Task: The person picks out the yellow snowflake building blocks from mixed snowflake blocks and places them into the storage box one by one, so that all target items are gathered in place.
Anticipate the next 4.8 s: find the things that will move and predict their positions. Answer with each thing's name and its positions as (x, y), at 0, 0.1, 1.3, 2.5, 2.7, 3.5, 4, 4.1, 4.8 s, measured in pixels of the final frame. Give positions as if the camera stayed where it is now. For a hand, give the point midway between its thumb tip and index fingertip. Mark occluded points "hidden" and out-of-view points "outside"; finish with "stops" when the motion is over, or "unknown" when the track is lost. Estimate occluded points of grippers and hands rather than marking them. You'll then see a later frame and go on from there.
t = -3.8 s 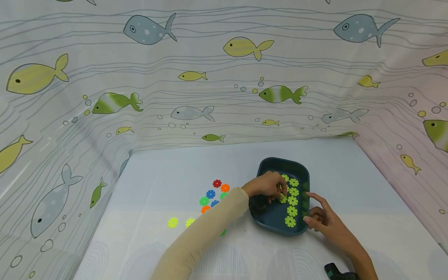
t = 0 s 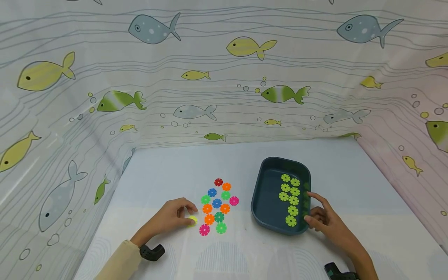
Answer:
yellow snowflake block: (193, 220) (193, 220) (194, 216) (212, 201) (216, 199) (229, 196) (239, 195) (240, 195) (250, 194)
left hand: (191, 219) (190, 219) (191, 217) (209, 203) (211, 202) (225, 199) (234, 197) (236, 197) (247, 195)

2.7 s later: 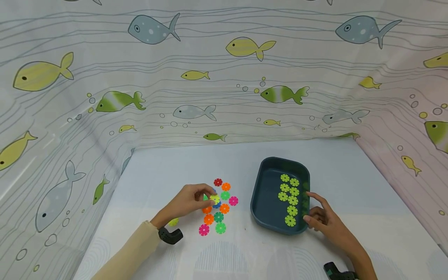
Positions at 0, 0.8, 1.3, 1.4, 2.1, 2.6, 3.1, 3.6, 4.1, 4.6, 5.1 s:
yellow snowflake block: (215, 199) (228, 196) (238, 195) (240, 195) (250, 194) (260, 196) (273, 196) (281, 203) (283, 206) stops
left hand: (211, 202) (224, 198) (233, 197) (235, 197) (246, 195) (256, 197) (270, 197) (278, 204) (282, 207) stops

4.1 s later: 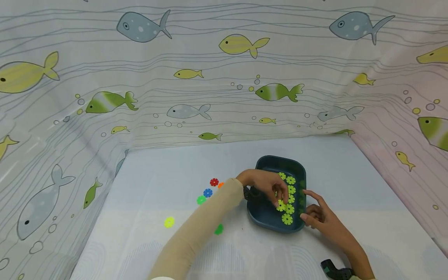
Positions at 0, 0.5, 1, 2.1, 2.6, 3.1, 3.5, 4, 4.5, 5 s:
left hand: (279, 206) (277, 207) (276, 208) (277, 203) (262, 203) (231, 202) (216, 205) (197, 214) (181, 215) (168, 222)

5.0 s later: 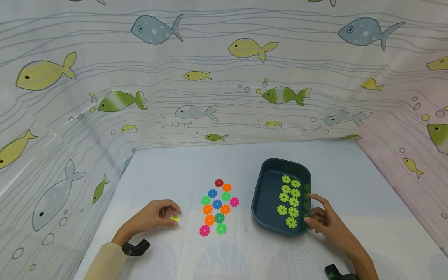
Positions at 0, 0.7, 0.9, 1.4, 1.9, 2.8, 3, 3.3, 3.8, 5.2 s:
yellow snowflake block: (174, 220) (174, 220) (172, 220) (173, 216) (184, 209) (208, 200) (216, 200) (226, 200) (244, 202) (280, 216)
left hand: (173, 220) (170, 222) (169, 221) (170, 218) (180, 211) (204, 201) (211, 200) (221, 201) (239, 203) (278, 214)

